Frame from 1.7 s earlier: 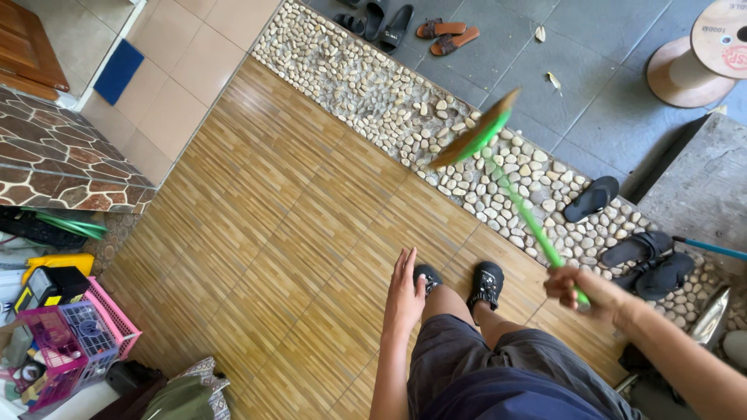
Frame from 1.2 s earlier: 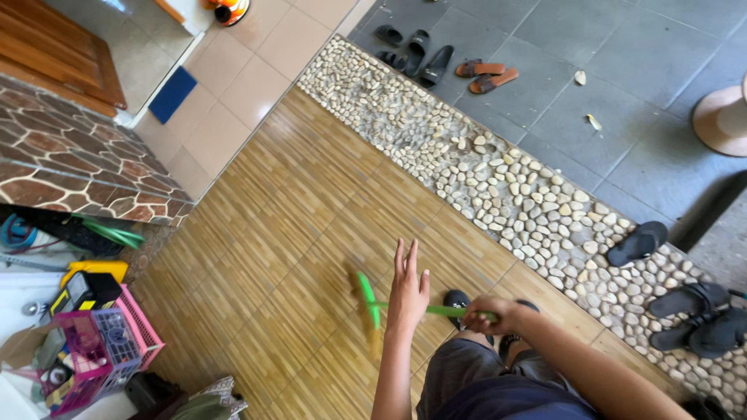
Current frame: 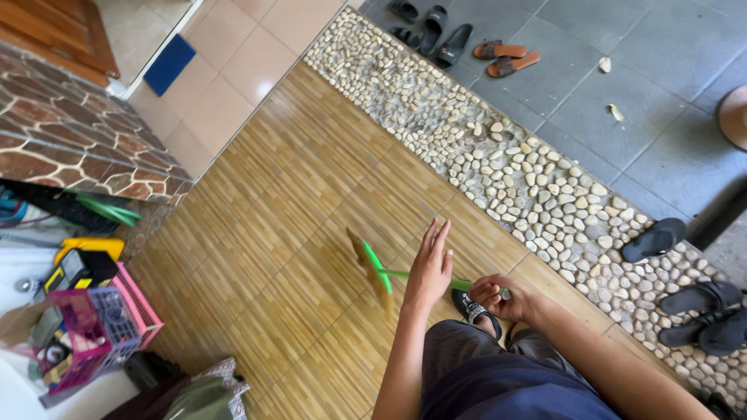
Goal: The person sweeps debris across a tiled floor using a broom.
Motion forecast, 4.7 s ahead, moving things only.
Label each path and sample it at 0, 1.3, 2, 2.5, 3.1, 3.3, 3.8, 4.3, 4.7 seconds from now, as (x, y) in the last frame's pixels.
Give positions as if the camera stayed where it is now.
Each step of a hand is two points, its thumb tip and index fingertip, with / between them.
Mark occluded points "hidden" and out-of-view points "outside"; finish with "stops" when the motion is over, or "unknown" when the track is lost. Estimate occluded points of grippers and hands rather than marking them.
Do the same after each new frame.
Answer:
green-handled broom: (397, 274) (410, 296) (551, 53) (484, 123) (548, 11) (503, 36) (508, 60) outside (490, 1)
left hand: (449, 251)/(446, 220) (441, 304)/(435, 279) (493, 152)/(482, 127) (493, 80)/(483, 53) (496, 55)/(486, 29) (496, 33)/(489, 5) (495, 6)/outside outside outside
right hand: (476, 285)/(482, 285) (471, 315)/(477, 318) (544, 153)/(550, 151) (545, 120)/(548, 121) (562, 88)/(562, 93) (563, 95)/(569, 95) (587, 55)/(576, 60) (562, 36)/(563, 39) (558, 19)/(568, 18)

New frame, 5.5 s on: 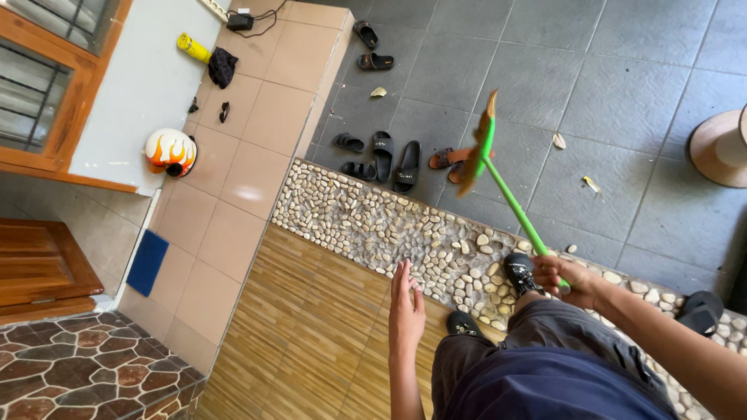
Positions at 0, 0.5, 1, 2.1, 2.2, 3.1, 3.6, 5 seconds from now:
green-handled broom: (501, 184) (440, 157) (519, 179) (557, 145) (556, 134) (662, 178) (669, 119) (561, 130)
pale flat dry leaf: (559, 141) (559, 141) (559, 141) (546, 93) (546, 90) (543, 54) stops
small wrapper scrap: (591, 183) (591, 183) (591, 183) (591, 183) (591, 128) (660, 46) (641, 62) (631, 70)
left hand: (417, 286)/(406, 258) (416, 273)/(404, 246) (420, 242)/(413, 214) (450, 202)/(451, 173) (451, 203)/(450, 175) (461, 198)/(465, 168) (470, 196)/(477, 164) (453, 199)/(455, 170)
right hand: (532, 258)/(539, 264) (467, 205)/(472, 216) (591, 228)/(597, 241) (564, 202)/(573, 211) (559, 213)/(571, 219) (626, 205)/(626, 205) (636, 234)/(639, 236) (545, 162)/(551, 165)

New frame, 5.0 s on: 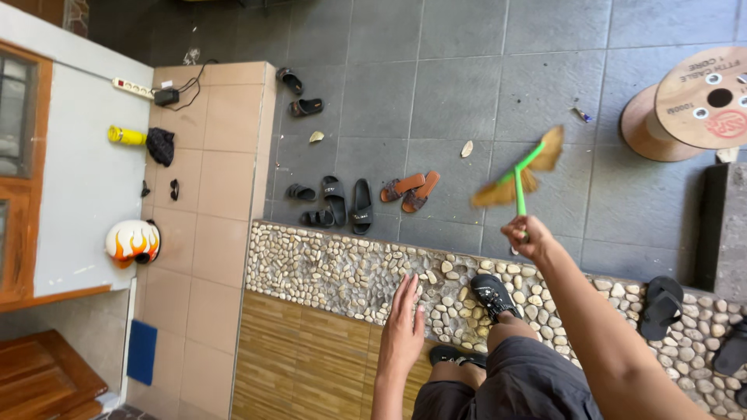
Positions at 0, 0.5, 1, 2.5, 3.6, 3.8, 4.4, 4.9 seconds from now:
green-handled broom: (518, 183) (541, 136) (477, 146) (248, 125) (295, 88) (289, 75) (324, 56) (284, 57)
black slide with patterned strap: (307, 107) (307, 107) (307, 107) (307, 107) (307, 107) (307, 107) outside outside
left hand: (419, 306)/(414, 274) (409, 287)/(399, 257) (401, 257)/(392, 228) (196, 175)/(181, 156) (232, 111)/(225, 94) (243, 96)/(236, 78) (235, 98)/(231, 82) (233, 93)/(232, 77)
right hand: (512, 217)/(518, 219) (535, 251)/(540, 256) (500, 190)/(510, 192) (285, 148)/(292, 146) (322, 98)/(321, 104) (312, 115)/(311, 114) (352, 75)/(349, 79) (310, 98)/(309, 102)

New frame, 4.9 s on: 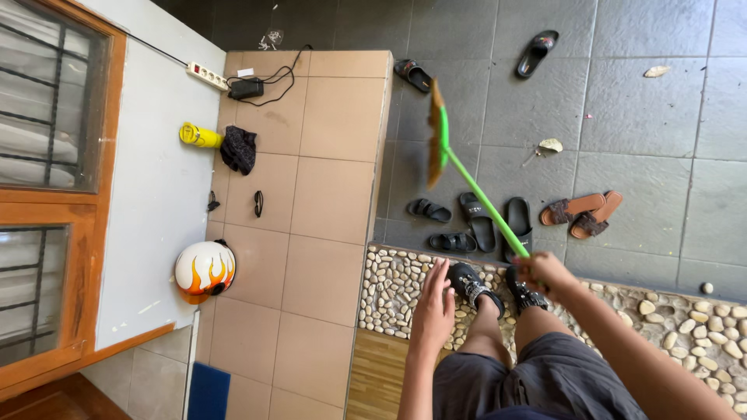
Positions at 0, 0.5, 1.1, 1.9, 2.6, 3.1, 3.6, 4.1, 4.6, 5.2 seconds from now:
green-handled broom: (467, 177) (542, 165) (428, 214) (429, 229) (455, 198) (462, 202) (510, 193) (421, 201) (495, 169) (485, 203)
black slide with patterned strap: (536, 54) (471, 99) stops
small black two-strap sandal: (430, 211) (430, 211) (430, 211) (430, 211) (451, 222) (448, 222) (384, 244) stops
yellowish curled dry leaf: (550, 146) (553, 150) (541, 92) stops
left hand: (450, 290)/(445, 258) (443, 298)/(436, 266) (426, 292)/(414, 263) (417, 302)/(404, 273) (417, 305)/(405, 274) (418, 299)/(407, 268) (416, 296)/(406, 268) (367, 291)/(361, 260) (318, 282)/(314, 251) (342, 280)/(344, 247)
right hand: (519, 259)/(516, 262) (561, 242)/(568, 249) (505, 275)/(499, 279) (465, 271)/(469, 279) (480, 271)/(484, 278) (504, 256)/(511, 267) (528, 294)/(536, 296) (465, 241)/(465, 249) (472, 243)/(478, 250) (510, 259)/(510, 266)

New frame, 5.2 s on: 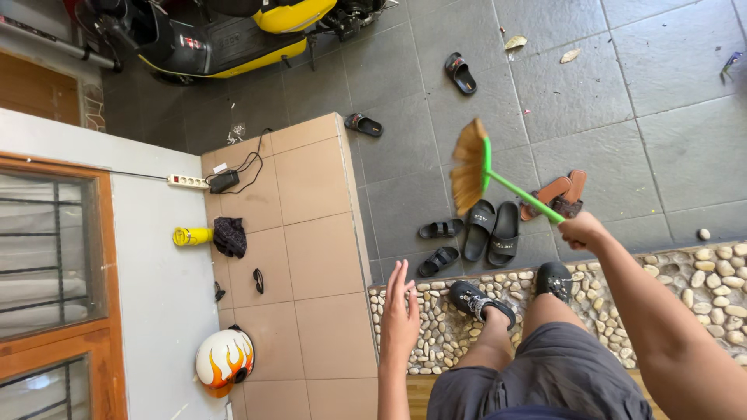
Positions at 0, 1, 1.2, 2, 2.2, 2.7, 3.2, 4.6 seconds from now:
green-handled broom: (508, 186) (517, 140) (512, 148) (566, 173) (606, 192) (618, 210) (589, 246) (395, 207)
left hand: (413, 291)/(403, 260) (431, 290)/(420, 260) (435, 284)/(424, 255) (452, 286)/(450, 253) (465, 272)/(465, 240) (457, 271)/(462, 239) (449, 261)/(452, 229) (423, 145)/(417, 123)
right hand: (555, 225)/(559, 231) (553, 212)/(556, 210) (551, 237)/(558, 234) (610, 267)/(619, 269) (633, 301)/(643, 307) (611, 264)/(610, 266) (573, 307)/(574, 314) (478, 196)/(488, 200)

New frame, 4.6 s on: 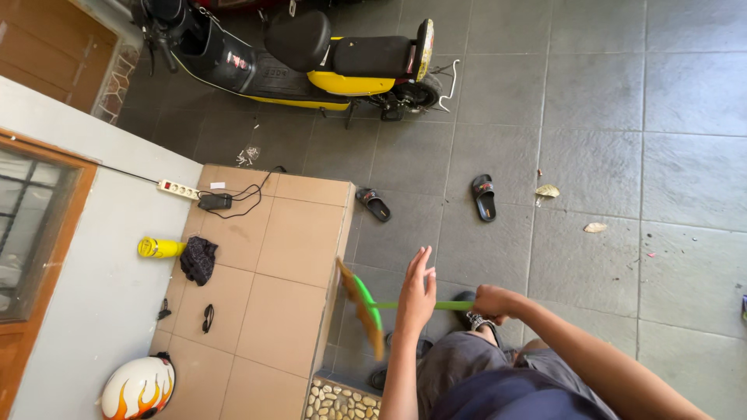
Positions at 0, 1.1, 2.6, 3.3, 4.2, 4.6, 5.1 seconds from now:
green-handled broom: (390, 306) (429, 134) (510, 126) (427, 160) (547, 118) (529, 190) (621, 131)
black slide with patterned strap: (483, 197) (483, 197) (483, 197) (378, 167) (386, 248) (386, 248) hidden
black slide with patterned strap: (373, 204) (388, 126) (367, 131) stops
left hand: (432, 273)/(428, 247) (446, 195)/(437, 171) (417, 177)/(414, 155) (416, 184)/(412, 162) (486, 160)/(488, 135) (539, 143)/(546, 119) (561, 137)/(568, 117)
right hand: (478, 310)/(489, 317) (486, 157)/(495, 164) (542, 203)/(552, 203) (493, 205)/(490, 207) (568, 206)/(576, 205) (598, 234)/(604, 241) (639, 224)/(645, 222)

